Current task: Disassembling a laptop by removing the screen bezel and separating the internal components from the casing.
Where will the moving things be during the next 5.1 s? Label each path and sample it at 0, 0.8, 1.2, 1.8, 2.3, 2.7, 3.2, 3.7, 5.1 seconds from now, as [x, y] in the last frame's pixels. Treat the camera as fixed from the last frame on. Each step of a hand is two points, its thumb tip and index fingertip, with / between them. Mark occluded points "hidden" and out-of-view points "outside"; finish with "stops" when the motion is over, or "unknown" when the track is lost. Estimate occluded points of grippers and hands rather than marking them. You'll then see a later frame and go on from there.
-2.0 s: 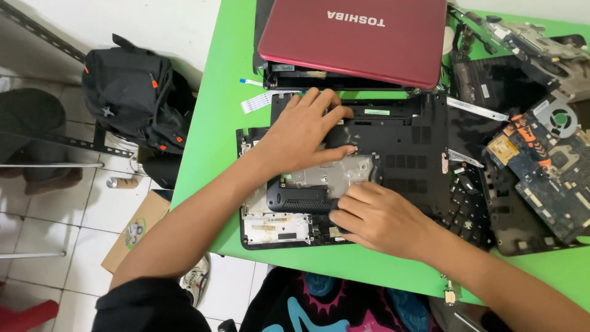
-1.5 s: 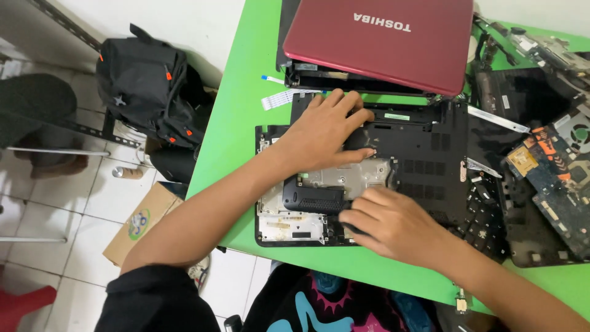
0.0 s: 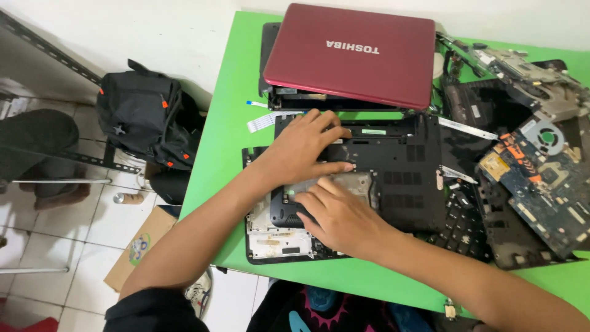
small black handheld tool: [309, 213] [316, 228] [315, 225] [311, 222] [291, 221] [292, 216] [274, 229] [279, 215] [298, 146]
left hand: [349, 169]/[348, 137] [350, 168]/[344, 137] [351, 167]/[344, 136] [350, 167]/[344, 136] [349, 171]/[341, 136] [331, 142]/[328, 131] [316, 119]/[306, 117] [317, 112]/[308, 113] [375, 254]/[358, 246]
right hand: [297, 216]/[298, 200] [303, 232]/[301, 220] [300, 226]/[301, 214] [296, 222]/[300, 212] [280, 223]/[282, 211] [280, 216]/[280, 203] [277, 233]/[269, 224] [269, 217]/[266, 209] [286, 153]/[274, 144]

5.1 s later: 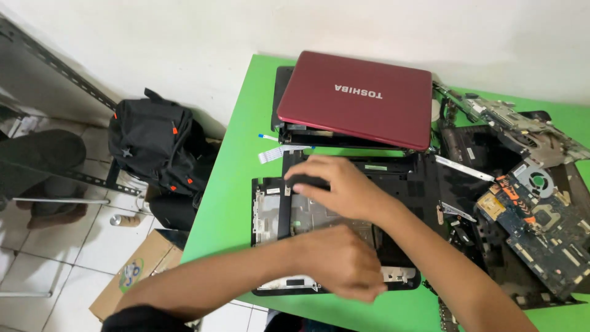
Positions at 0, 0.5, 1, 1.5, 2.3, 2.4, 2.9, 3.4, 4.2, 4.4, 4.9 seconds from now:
small black handheld tool: [309, 182] [292, 160] [287, 143] [316, 160] [352, 165] [352, 170] [345, 176] [349, 171] [352, 173] [348, 172] [368, 172]
left hand: [383, 292]/[365, 283] [384, 265]/[359, 261] [382, 266]/[363, 260] [384, 265]/[363, 259] [386, 265]/[365, 258] [386, 265]/[364, 262] [388, 271]/[367, 262] [388, 269]/[368, 262] [387, 268]/[366, 261] [387, 268]/[365, 261] [380, 247]/[355, 246]
right hand: [298, 188]/[286, 178] [288, 166]/[288, 156] [285, 149]/[288, 142] [309, 163]/[306, 152] [346, 171]/[344, 159] [350, 172]/[349, 171] [338, 178]/[331, 162] [344, 174]/[340, 163] [346, 176]/[344, 164] [340, 175]/[340, 162] [365, 161]/[348, 146]

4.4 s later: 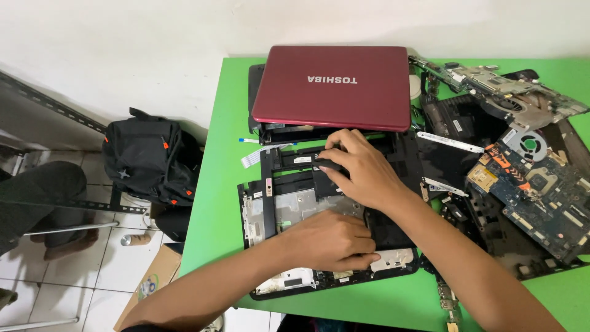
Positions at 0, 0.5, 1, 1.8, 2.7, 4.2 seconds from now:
small black handheld tool: [330, 165] [349, 163] [344, 167] [347, 167] [342, 164] [410, 139]
left hand: [378, 258]/[358, 253] [367, 238]/[344, 240] [316, 160]/[313, 159] [316, 162]/[312, 161] [317, 161]/[313, 161] [316, 168]/[316, 167]
right hand: [322, 169]/[321, 156] [345, 152]/[324, 139] [337, 161]/[329, 153] [342, 162]/[337, 163] [335, 161]/[336, 164] [396, 117]/[387, 135]

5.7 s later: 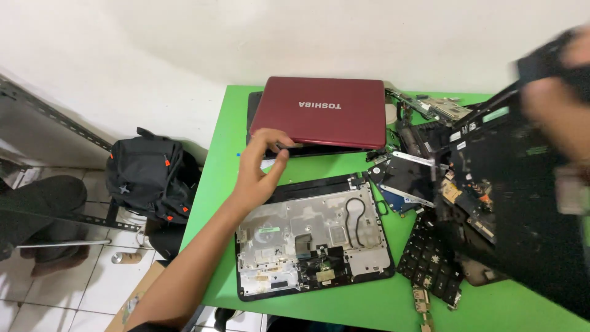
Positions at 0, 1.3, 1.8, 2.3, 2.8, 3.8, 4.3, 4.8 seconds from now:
black laptop bottom casing: [525, 180] [347, 216] [348, 218] [346, 218] [349, 218] [349, 218] [344, 217] [342, 219]
small black handheld tool: hidden [391, 177] [387, 175] [378, 183] [380, 185] [379, 185] [355, 176] [353, 172]
left hand: [285, 150]/[288, 141] [314, 188]/[319, 170] [316, 190]/[323, 168] [315, 191]/[323, 168] [316, 190]/[324, 168] [319, 193]/[334, 184] [324, 198]/[332, 189] [322, 198]/[330, 186]
right hand: [470, 114]/[494, 93] [369, 171]/[387, 195] [377, 176]/[378, 168] [368, 185]/[368, 175] [368, 185]/[366, 181] [368, 187]/[369, 179] [348, 175]/[346, 168] [350, 169]/[351, 165]

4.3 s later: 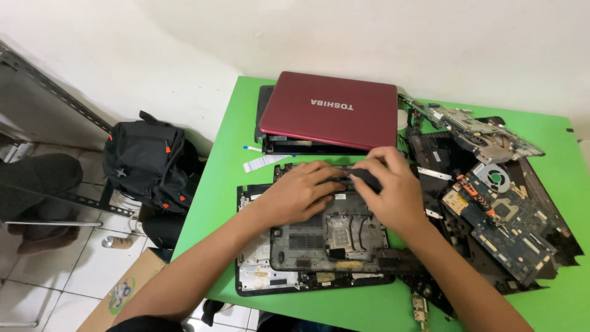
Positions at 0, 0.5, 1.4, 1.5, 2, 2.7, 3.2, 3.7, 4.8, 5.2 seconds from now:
small black handheld tool: [366, 179] [362, 175] [367, 182] [365, 180] [365, 184] [361, 183] [359, 181] [360, 184] [356, 187] [349, 191]
left hand: [332, 198]/[341, 191] [331, 198]/[340, 187] [330, 194]/[338, 180] [330, 196]/[338, 179] [331, 197]/[338, 170] [329, 198]/[337, 177] [329, 198]/[334, 178] [325, 203]/[327, 163] [323, 202]/[326, 168] [323, 201]/[326, 169]
right hand: [358, 177]/[357, 170] [360, 172]/[361, 168] [357, 172]/[357, 168] [356, 176]/[355, 169] [356, 181]/[352, 170] [355, 176]/[354, 170] [351, 174]/[352, 166] [350, 175]/[349, 175] [343, 183]/[339, 173] [340, 190]/[333, 184]

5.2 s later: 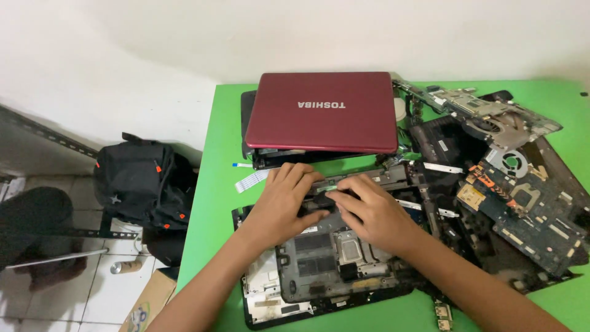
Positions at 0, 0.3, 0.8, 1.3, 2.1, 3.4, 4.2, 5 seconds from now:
small black handheld tool: [349, 203] [394, 174] [409, 163] [381, 180] [384, 188] [384, 184] [394, 182] [406, 180]
left hand: [323, 216]/[322, 181] [320, 215]/[319, 180] [316, 210]/[335, 181] [321, 207]/[330, 185] stops
right hand: [339, 203]/[331, 198] [383, 169]/[364, 150] [401, 175]/[385, 151] [380, 181]/[367, 170] [384, 194]/[376, 190] [380, 185]/[372, 183] [390, 184]/[384, 183] [405, 184]/[394, 176]

